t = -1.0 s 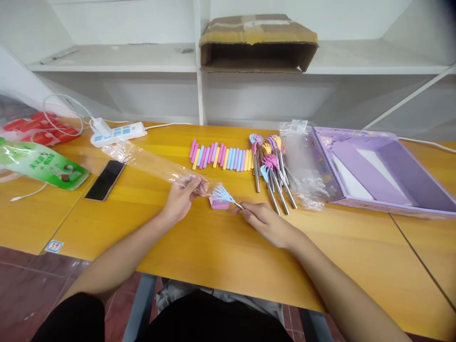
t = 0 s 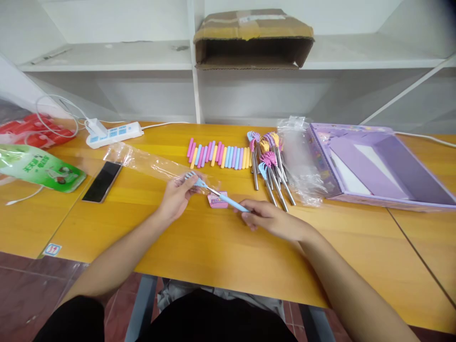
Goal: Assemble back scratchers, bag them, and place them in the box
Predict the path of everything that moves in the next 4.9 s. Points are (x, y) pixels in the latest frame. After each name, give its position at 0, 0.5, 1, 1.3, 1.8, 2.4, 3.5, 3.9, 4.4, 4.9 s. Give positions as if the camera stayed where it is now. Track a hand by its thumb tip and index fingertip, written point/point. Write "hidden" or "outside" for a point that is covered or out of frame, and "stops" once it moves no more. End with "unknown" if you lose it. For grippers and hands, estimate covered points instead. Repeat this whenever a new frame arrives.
blue back scratcher: (219, 196) (201, 198) (199, 187) (204, 190) (210, 191) (206, 196) (215, 253) (213, 270) (212, 269) (215, 273)
clear plastic bag: (157, 167) (188, 192) (195, 184) (199, 185) (207, 187) (198, 189) (216, 255) (214, 270) (213, 267) (215, 272)
purple label card: (218, 199) (218, 199) (218, 199) (218, 199) (218, 199) (218, 199) (219, 196) (227, 189) (225, 202) (228, 203)
left hand: (201, 178)/(201, 179) (228, 215)/(230, 212) (221, 208)/(221, 207) (229, 220)/(229, 218) (230, 227)/(227, 223) (230, 227)/(227, 211) (215, 192)/(210, 206) (225, 204)/(216, 225) (219, 196)/(226, 214) (228, 220)/(230, 218)
right hand: (241, 216)/(239, 220) (229, 223)/(238, 221) (231, 235)/(226, 212) (231, 228)/(227, 226) (227, 224)/(229, 220) (229, 215)/(231, 218) (224, 199)/(223, 191) (233, 190)/(236, 193) (231, 206)/(232, 206) (230, 205)/(228, 200)

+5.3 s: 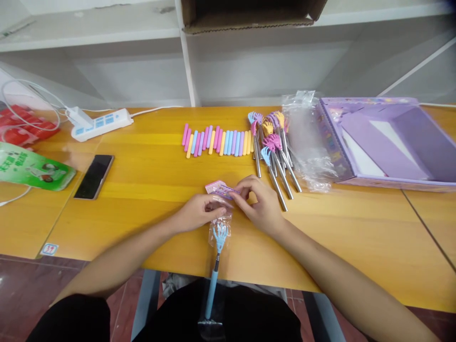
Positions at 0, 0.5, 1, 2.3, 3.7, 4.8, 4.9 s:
purple label card: (225, 193) (233, 200) (224, 197) (224, 195) (221, 198) (226, 202) (227, 201)
left hand: (229, 212)/(232, 209) (226, 200)/(232, 207) (228, 212)/(231, 212) (228, 208)/(232, 208) (226, 216)/(230, 211) (232, 225)/(226, 196) (232, 225)/(229, 199)
right hand: (232, 194)/(235, 194) (240, 201)/(243, 200) (232, 196)/(234, 194) (233, 194)/(237, 194) (228, 195)/(232, 195) (234, 189)/(233, 195) (235, 188)/(233, 195)

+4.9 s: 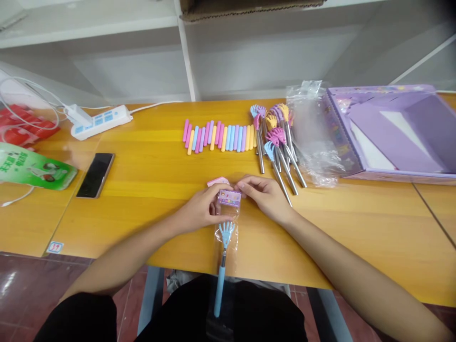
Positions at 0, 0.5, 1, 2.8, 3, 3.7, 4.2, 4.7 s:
blue back scratcher: (223, 264) (223, 261) (224, 259) outside (395, 114) (353, 140) (358, 138) (358, 138)
clear plastic bag: (223, 262) (224, 262) (225, 260) outside (401, 106) (351, 135) (356, 134) (356, 134)
purple label card: (229, 198) (228, 202) (228, 201) hidden (442, 40) (342, 103) (346, 101) (346, 101)
left hand: (235, 222)/(232, 195) (229, 214)/(233, 196) (229, 209)/(228, 197) (213, 189)/(218, 191) (212, 188)/(217, 190) (213, 190)/(218, 194) (210, 182)/(207, 188) (183, 124)/(180, 125)
right hand: (238, 184)/(236, 191) (238, 184)/(237, 190) (232, 196)/(231, 190) outside (388, 99)/(393, 110) (357, 124)/(355, 124) (303, 152)/(299, 155) (288, 161)/(291, 160)

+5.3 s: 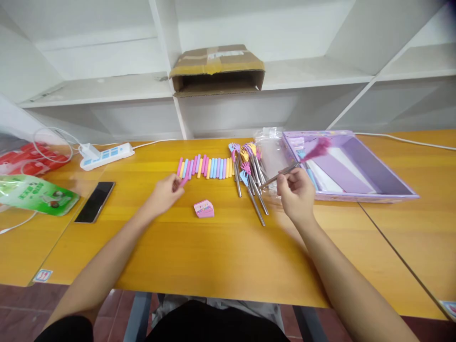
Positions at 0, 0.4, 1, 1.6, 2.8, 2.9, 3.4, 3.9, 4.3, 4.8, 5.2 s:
pink handle grip: (186, 184) (196, 207) (196, 213) (197, 208) (193, 209) (195, 210) (195, 218) (196, 219) (196, 221) (196, 218) (200, 219)
pink-claw telescopic back scratcher: (292, 167) (239, 203) (233, 205) (231, 200) (225, 204) (225, 206) (216, 217) stops
left hand: (181, 188)/(180, 186) (197, 211)/(199, 206) (198, 216)/(205, 210) (195, 211)/(207, 203) (193, 212)/(199, 205) (193, 213)/(199, 208) (198, 220)/(201, 217) (198, 220)/(201, 219) (199, 222)/(202, 221) (202, 221)/(205, 218) (203, 227)/(210, 214)
right hand: (278, 175)/(281, 177) (248, 193)/(240, 202) (243, 199)/(237, 205) (254, 193)/(237, 195) (254, 205)/(258, 204) (249, 208)/(250, 207) (228, 220)/(227, 220) (225, 222)/(224, 221) (223, 223)/(222, 223) (225, 225)/(220, 218) (226, 217)/(227, 217)

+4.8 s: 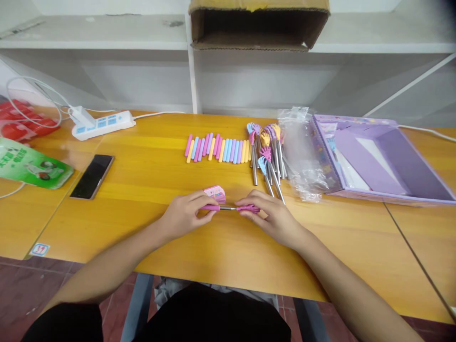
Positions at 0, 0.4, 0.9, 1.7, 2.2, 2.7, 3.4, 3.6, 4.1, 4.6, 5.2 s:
pink handle grip: (210, 207) (214, 206) hidden hidden (155, 229) hidden hidden hidden hidden hidden hidden
pink-claw telescopic back scratcher: (234, 209) (231, 206) (230, 223) (256, 227) (255, 236) (261, 233) (232, 249) (236, 248) (264, 235) (267, 242) (263, 233)
left hand: (215, 210)/(218, 207) (215, 216)/(224, 203) (219, 230)/(217, 227) (150, 222)/(149, 221) (157, 231)/(158, 225) (193, 232)/(191, 234) (224, 255)/(221, 253) (230, 259)/(226, 251) (178, 231)/(176, 230) (169, 242)/(163, 241) (160, 224)/(163, 227)
right hand: (241, 217)/(236, 207) (244, 207)/(243, 207) (243, 227)/(240, 224) (369, 234)/(354, 230) (343, 241)/(344, 240) (317, 226)/(319, 230) (240, 244)/(242, 252) (247, 242)/(247, 250) (342, 233)/(340, 236) (351, 235)/(360, 248) (345, 234)/(353, 244)

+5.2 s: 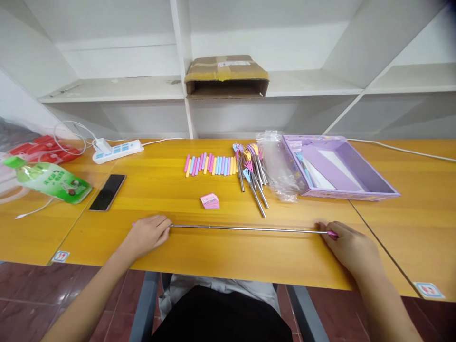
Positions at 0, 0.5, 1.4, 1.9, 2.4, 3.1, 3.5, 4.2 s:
pink handle grip: hidden (184, 241) (183, 240) (177, 245) (126, 231) (135, 229) (156, 223) (181, 213)
pink-claw telescopic back scratcher: (251, 229) (231, 240) (226, 239) (227, 242) (249, 236) (246, 234) (235, 225) (222, 214)
left hand: (166, 225)/(168, 228) (220, 241)/(220, 243) (218, 241)/(216, 244) (214, 246)/(209, 248) (159, 233)/(156, 239) (168, 233)/(164, 237) (192, 226)/(187, 227) (219, 216)/(211, 217)
right hand: (320, 227)/(329, 236) (250, 234)/(249, 239) (232, 237)/(235, 242) (237, 237)/(240, 242) (321, 236)/(327, 240) (306, 233)/(312, 237) (269, 222)/(273, 227) (226, 213)/(232, 216)

